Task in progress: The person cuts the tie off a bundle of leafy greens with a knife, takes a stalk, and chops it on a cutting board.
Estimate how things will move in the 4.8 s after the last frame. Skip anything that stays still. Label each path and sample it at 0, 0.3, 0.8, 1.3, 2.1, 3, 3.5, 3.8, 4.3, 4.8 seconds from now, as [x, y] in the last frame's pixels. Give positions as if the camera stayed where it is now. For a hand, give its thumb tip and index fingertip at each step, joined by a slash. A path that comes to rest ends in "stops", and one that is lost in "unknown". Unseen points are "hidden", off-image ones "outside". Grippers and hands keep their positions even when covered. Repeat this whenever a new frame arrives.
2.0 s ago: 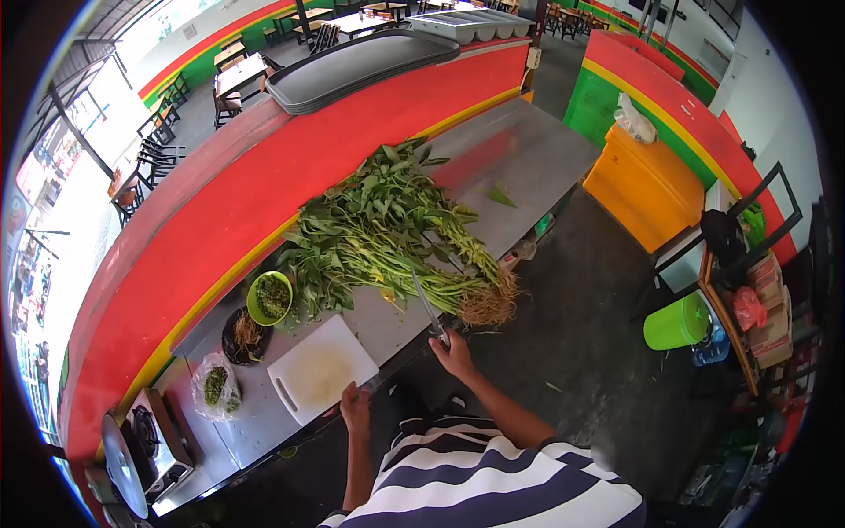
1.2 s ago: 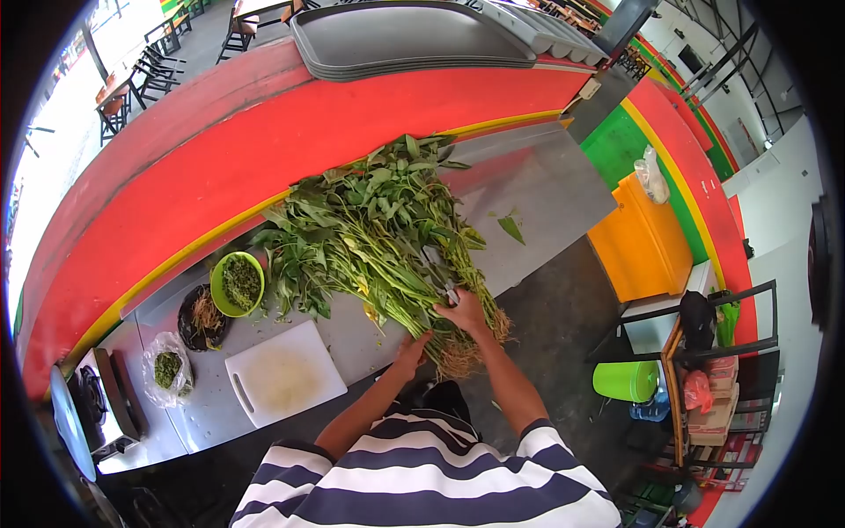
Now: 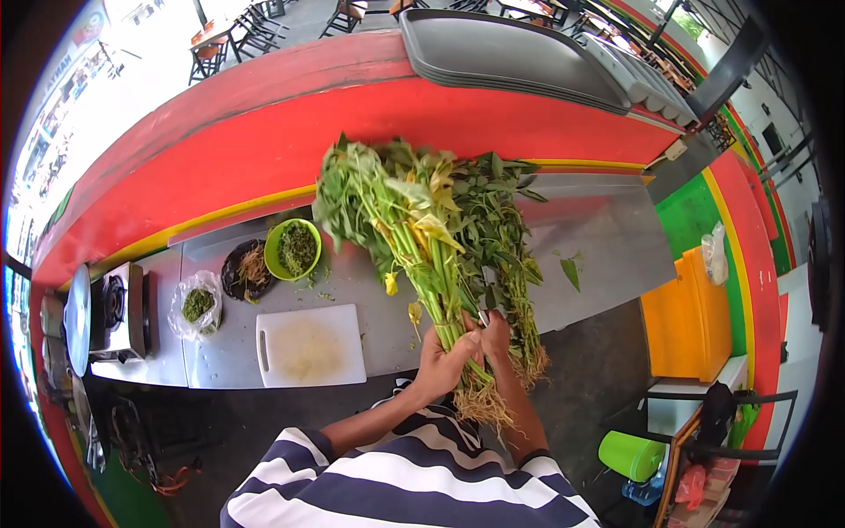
large kitchen knife: [477, 306] [477, 306] [474, 304] [469, 335] [452, 346] [449, 375] [445, 378] [438, 382] [439, 377] [443, 377]
bundle of leafy greens with roots: [420, 251] [401, 218] [390, 264] [395, 271] [394, 276] [391, 281] [390, 281] [389, 280] [391, 277] [399, 273]
left hand: [474, 334]/[471, 330] [455, 329]/[453, 324] [419, 346]/[417, 348] [415, 343]/[420, 337] [412, 341]/[421, 336] [412, 361]/[413, 345] [411, 356]/[409, 348] [407, 351]/[408, 345] [411, 344]/[411, 344] [420, 349]/[422, 341]
right hand: [467, 322]/[484, 322] [467, 322]/[483, 322] [466, 322]/[483, 321] [467, 354]/[479, 352] [451, 365]/[454, 363] [471, 407]/[476, 404] [458, 410]/[467, 409] [444, 413]/[458, 411] [438, 410]/[444, 400] [438, 406]/[444, 395]

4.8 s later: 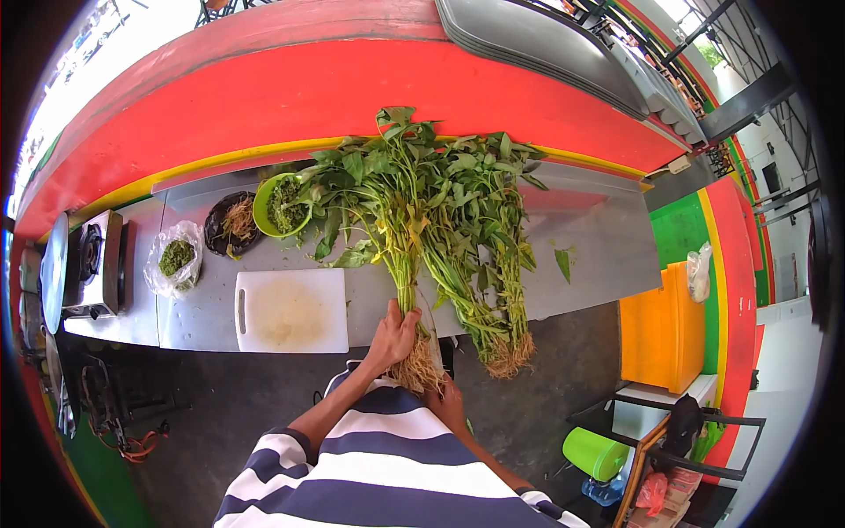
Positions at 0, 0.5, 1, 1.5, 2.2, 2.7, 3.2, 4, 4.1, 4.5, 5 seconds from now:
large kitchen knife: [434, 354] [434, 353] [427, 351] [423, 351] [420, 353] [537, 318] [485, 417] [502, 324] [472, 315] [483, 309] [488, 311]
bundle of leafy greens with roots: [399, 240] [402, 238] [395, 237] [385, 237] [392, 244] [387, 262] [385, 278] [397, 254] [401, 255] [414, 263] [421, 282]
left hand: [413, 322]/[416, 314] [416, 321]/[420, 308] [410, 321]/[413, 307] [389, 305]/[397, 306] [402, 322]/[405, 309] [393, 328]/[395, 320] [382, 334]/[386, 333] [425, 330]/[423, 323] [431, 329]/[428, 323] [409, 313]/[415, 325] [412, 329]/[412, 319]
right hand: [428, 384]/[434, 373] [424, 380]/[425, 376] [417, 378]/[416, 375] [417, 380]/[416, 379] [411, 385]/[408, 380] [508, 337]/[490, 351] [458, 428]/[448, 437] [452, 360]/[463, 357] [429, 360]/[451, 352] [445, 356]/[467, 348] [455, 353]/[471, 351]

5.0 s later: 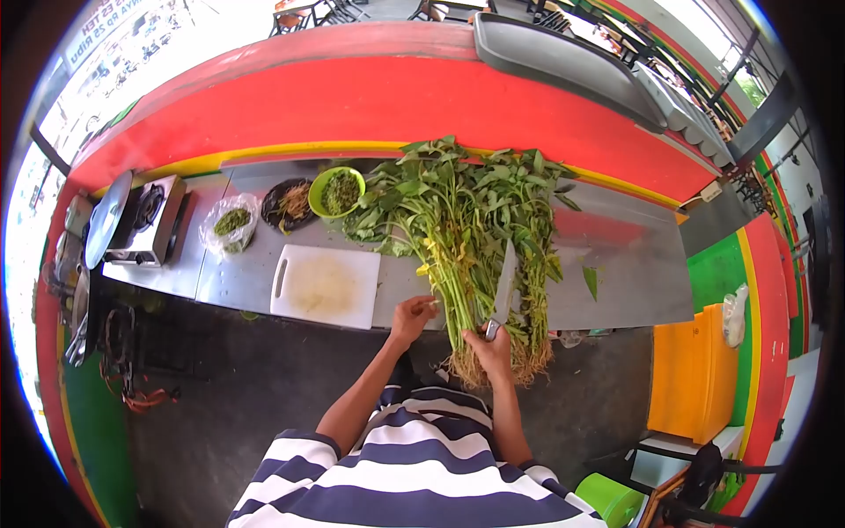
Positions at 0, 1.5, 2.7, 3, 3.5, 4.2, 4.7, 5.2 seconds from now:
large kitchen knife: [503, 293] [495, 296] [512, 302] [512, 301] [511, 300] [492, 317] [485, 307] [481, 308]
thin bundle tie: [430, 304] [446, 278] [414, 287] [413, 290] [414, 291] hidden hidden hidden
left hand: [432, 307]/[433, 300] [452, 281]/[446, 266] [401, 284]/[402, 269] [401, 286]/[403, 275] [405, 292]/[407, 281] [553, 196]/[579, 205] [438, 308]/[438, 308] [448, 323]/[441, 315]
right hand: [467, 330]/[484, 332] [464, 329]/[475, 335] [479, 328]/[486, 335] [479, 328]/[487, 336] [479, 328]/[486, 337] [465, 334]/[467, 343] stops

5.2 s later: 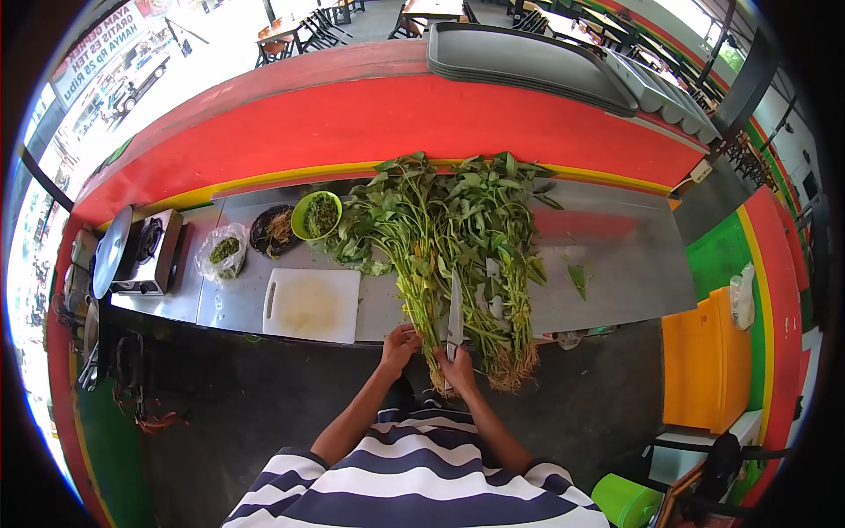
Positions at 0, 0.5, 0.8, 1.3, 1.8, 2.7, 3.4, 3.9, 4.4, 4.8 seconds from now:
large kitchen knife: [456, 317] [457, 318] [462, 317] [465, 319] [461, 314] [463, 332] [592, 270] [592, 264] [626, 273] [576, 253]
single leafy stalk: hidden hidden hidden hidden hidden hidden [384, 287] [437, 262] [512, 260] [425, 211]
left hand: [422, 334]/[417, 326] [414, 330]/[411, 321] [427, 339]/[421, 328] [432, 337]/[429, 324] [424, 330]/[420, 315] [431, 304]/[431, 297] [396, 316]/[397, 308] [466, 293]/[464, 289] [549, 280]/[545, 281] [472, 239]/[478, 231]
right hand: [435, 350]/[442, 352] [438, 350]/[445, 354] [439, 351]/[450, 356] [435, 348]/[452, 347] [436, 348]/[453, 344] [443, 371]/[455, 369] [570, 284]/[575, 287] [575, 281]/[579, 283] [595, 285]/[599, 290] [532, 264]/[536, 272]

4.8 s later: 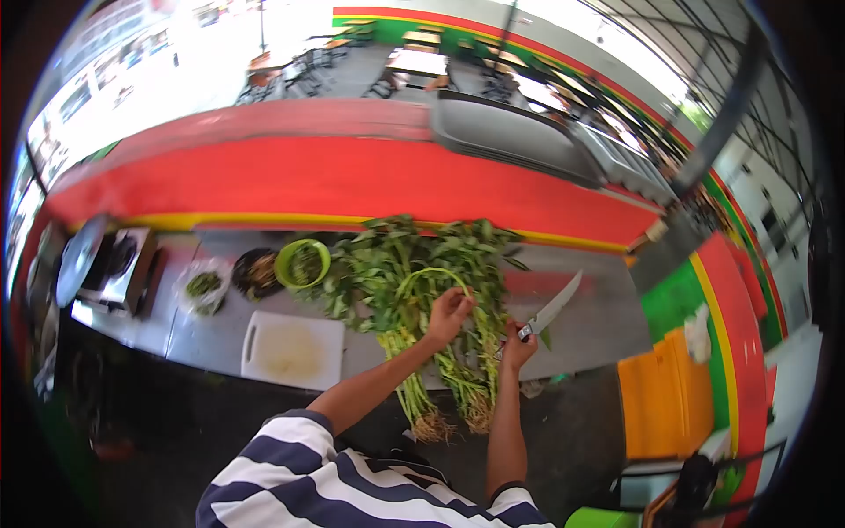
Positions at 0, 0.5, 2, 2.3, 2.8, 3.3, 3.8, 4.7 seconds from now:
large kitchen knife: [551, 309] [273, 238] [319, 305] [310, 336] [311, 362] [292, 367] [296, 359] [296, 340]
single leafy stalk: [425, 271] [259, 322] [234, 310] [234, 310] [237, 307] [237, 322] [237, 324] [229, 319]
left hand: [468, 297]/[470, 291] [259, 344]/[266, 348] [258, 358]/[256, 348] [259, 346]/[255, 329] [277, 334]/[284, 326] [273, 345]/[281, 340] stops
right hand: [513, 319]/[515, 326] [254, 271]/[262, 272] [304, 332]/[314, 334] [297, 365]/[303, 371] [303, 390]/[312, 388] [288, 387]/[301, 384] [294, 384]/[304, 376] [295, 357]/[303, 348]

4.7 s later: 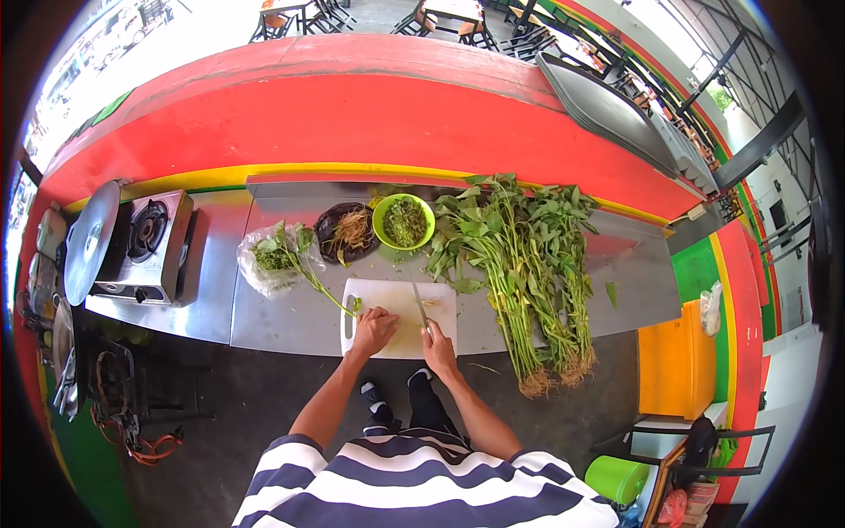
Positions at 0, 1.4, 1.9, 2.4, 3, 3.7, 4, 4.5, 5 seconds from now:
large kitchen knife: [421, 312] [445, 322] [424, 339] [449, 344] [439, 342] [449, 357] [462, 358] [395, 351] [389, 342]
single leafy stalk: [326, 294] [333, 292] [333, 290] [325, 292] [330, 279] [370, 275] [366, 279] stops
left hand: [394, 326]/[398, 318] [395, 316]/[389, 309] [397, 343]/[392, 339] [373, 355]/[370, 350] [377, 326]/[368, 316] [383, 348]/[377, 342] [379, 348]/[375, 345] [375, 358]/[373, 357] [376, 361]/[376, 359]
right hand: [423, 331]/[428, 320] [446, 350]/[448, 343] [426, 369]/[430, 361] [444, 356]/[446, 353] [435, 365]/[435, 368] [446, 378]/[445, 382] [462, 366]/[458, 368] [409, 364]/[406, 367] [400, 365]/[400, 363]

